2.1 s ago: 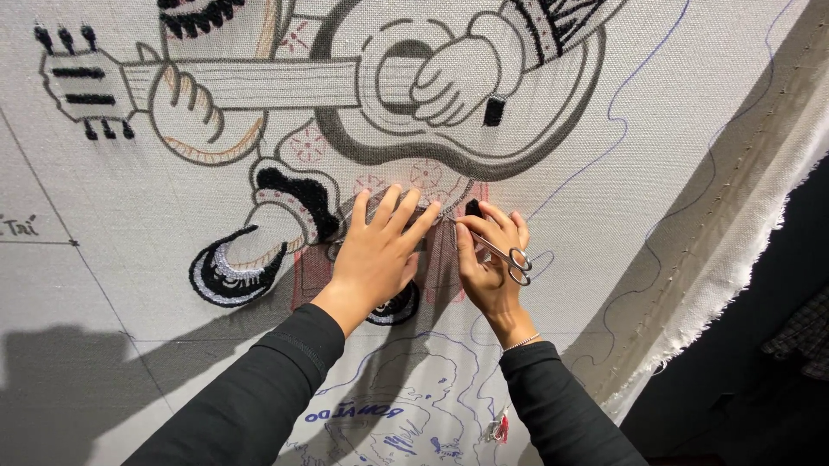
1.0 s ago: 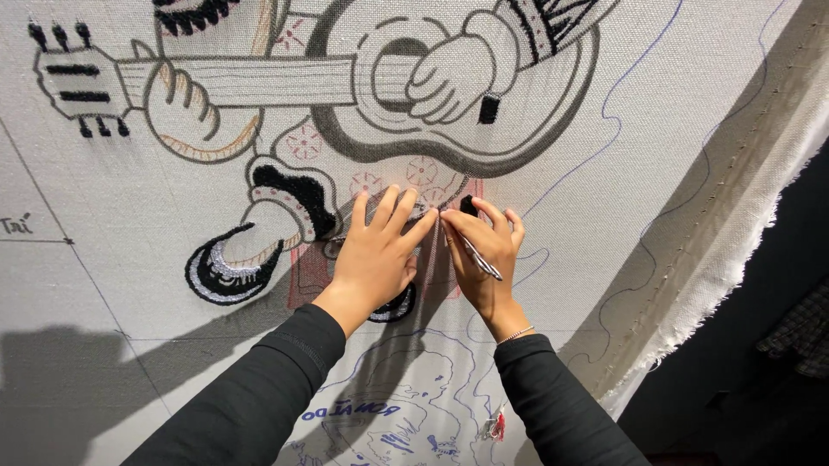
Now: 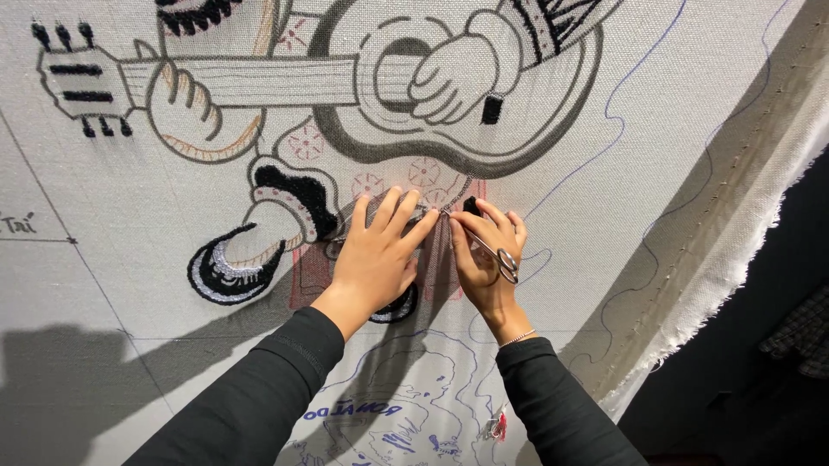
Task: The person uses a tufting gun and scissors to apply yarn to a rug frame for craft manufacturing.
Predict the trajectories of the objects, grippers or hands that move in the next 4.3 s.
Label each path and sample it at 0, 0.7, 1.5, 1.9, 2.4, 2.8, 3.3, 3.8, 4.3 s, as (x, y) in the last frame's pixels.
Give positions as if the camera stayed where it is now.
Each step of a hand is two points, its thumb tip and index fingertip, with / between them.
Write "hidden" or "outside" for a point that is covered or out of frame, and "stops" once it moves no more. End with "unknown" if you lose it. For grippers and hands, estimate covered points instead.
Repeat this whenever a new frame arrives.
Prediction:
small silver scissors: (486, 247) (529, 243) (530, 241) (465, 255) (444, 256) (443, 252) (430, 255) (437, 256) (438, 262)
left hand: (412, 263)/(433, 209) (445, 243)/(446, 206) (416, 245)/(410, 205) (394, 234)/(388, 204) (390, 231)/(390, 220) (391, 231)/(391, 218) (391, 230)/(390, 214) (388, 228)/(388, 216) (384, 232)/(385, 213)
right hand: (452, 226)/(452, 218) (491, 224)/(493, 218) (496, 229)/(490, 225) (432, 241)/(436, 231) (411, 239)/(412, 230) (409, 237)/(411, 229) (402, 235)/(403, 226) (403, 238)/(405, 228) (404, 241)/(405, 232)

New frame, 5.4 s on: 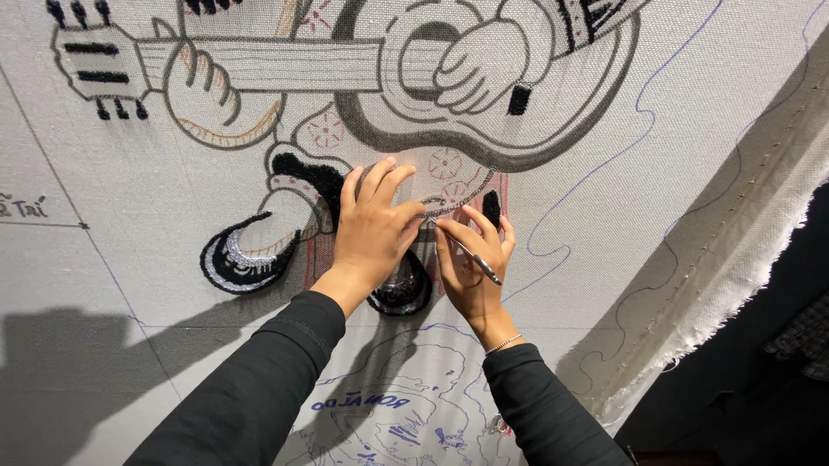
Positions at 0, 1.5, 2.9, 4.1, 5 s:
left hand: (420, 224)/(420, 213) (421, 228)/(424, 211) (426, 235)/(427, 209) (428, 217)/(421, 213) (426, 218)/(423, 193)

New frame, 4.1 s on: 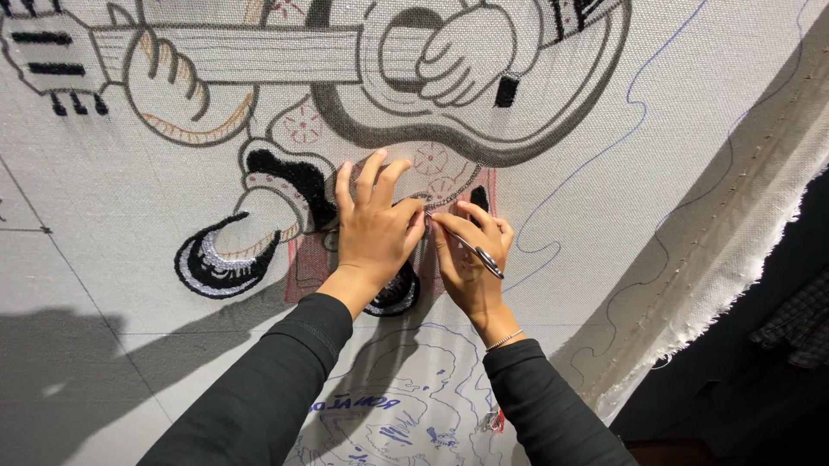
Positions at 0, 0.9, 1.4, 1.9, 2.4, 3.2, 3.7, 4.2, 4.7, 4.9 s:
small silver scissors: (469, 247) (471, 249) (465, 238) (466, 235) (470, 233) (467, 228) (470, 229) (477, 232) (488, 236) (487, 238)
left hand: (423, 216)/(416, 212) (421, 217)/(417, 191) (417, 209)/(412, 184) (419, 204)/(412, 181) (419, 198)/(410, 179) (417, 197)/(407, 178) (416, 193)/(406, 174) (413, 186)/(401, 162) (423, 192)/(398, 157) (421, 191)/(397, 155)
right hand: (434, 228)/(434, 220) (436, 224)/(437, 215) (431, 218)/(433, 207) (432, 215)/(434, 204) (433, 215)/(437, 204) (431, 212)/(434, 200) (433, 212)/(435, 201) (441, 212)/(442, 205) (452, 217)/(453, 209) (452, 218)/(454, 210)

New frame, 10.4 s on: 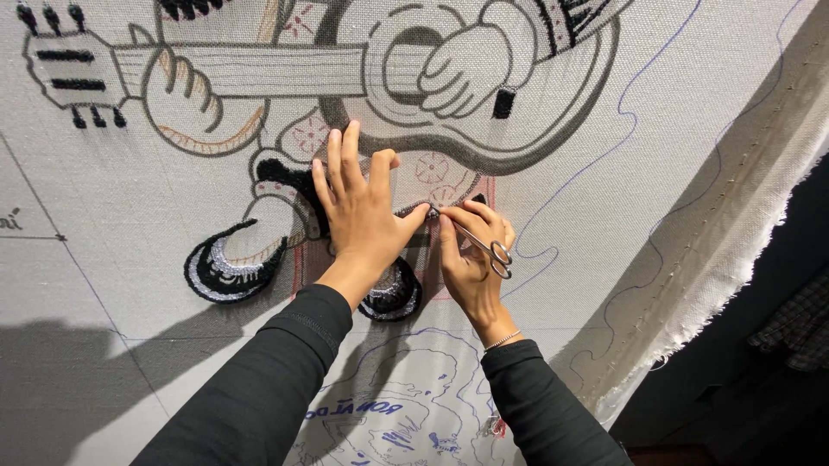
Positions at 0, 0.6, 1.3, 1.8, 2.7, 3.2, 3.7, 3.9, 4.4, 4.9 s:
small silver scissors: (477, 242) (453, 255) (444, 246) (449, 245) (449, 240) (448, 240) (457, 242) (458, 248) (455, 253) (434, 246)
left hand: (425, 206)/(393, 162) (409, 228)/(395, 163) (399, 212)/(393, 163) (403, 210)/(389, 164) (403, 211)/(393, 164) (402, 210)/(392, 163) (403, 223)/(390, 167) (405, 231)/(390, 169) (392, 232)/(385, 182) (394, 228)/(384, 183)
right hand: (443, 222)/(444, 214) (417, 230)/(417, 222) (413, 225)/(414, 212) (415, 225)/(417, 216) (414, 222)/(416, 215) (414, 222)/(416, 214) (419, 224)/(419, 215) (422, 229)/(421, 220) (416, 229)/(417, 221) (403, 228)/(404, 218)

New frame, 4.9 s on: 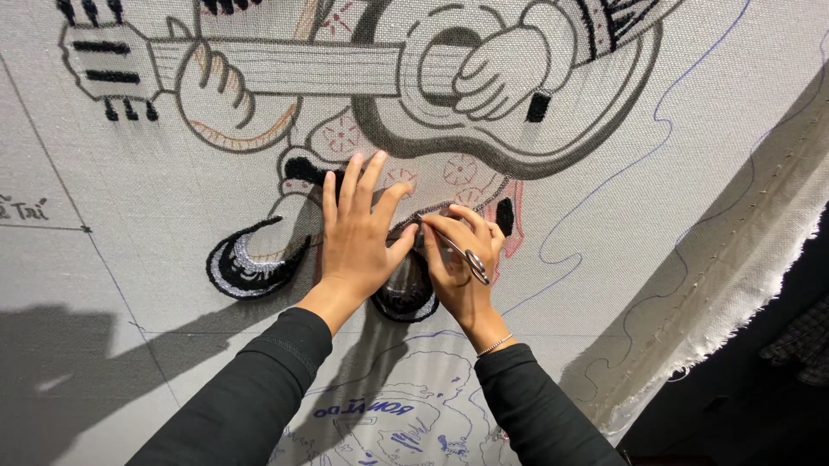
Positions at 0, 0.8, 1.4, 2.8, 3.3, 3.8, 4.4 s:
small silver scissors: (456, 250) (458, 246) (460, 239) (465, 236) (475, 245) (468, 252) (468, 266)
left hand: (415, 231)/(408, 185) (410, 230)/(408, 221) (414, 233)/(413, 217) (409, 238)/(410, 209) (411, 241)/(412, 208) (410, 233)/(405, 206) (405, 237)/(402, 203)

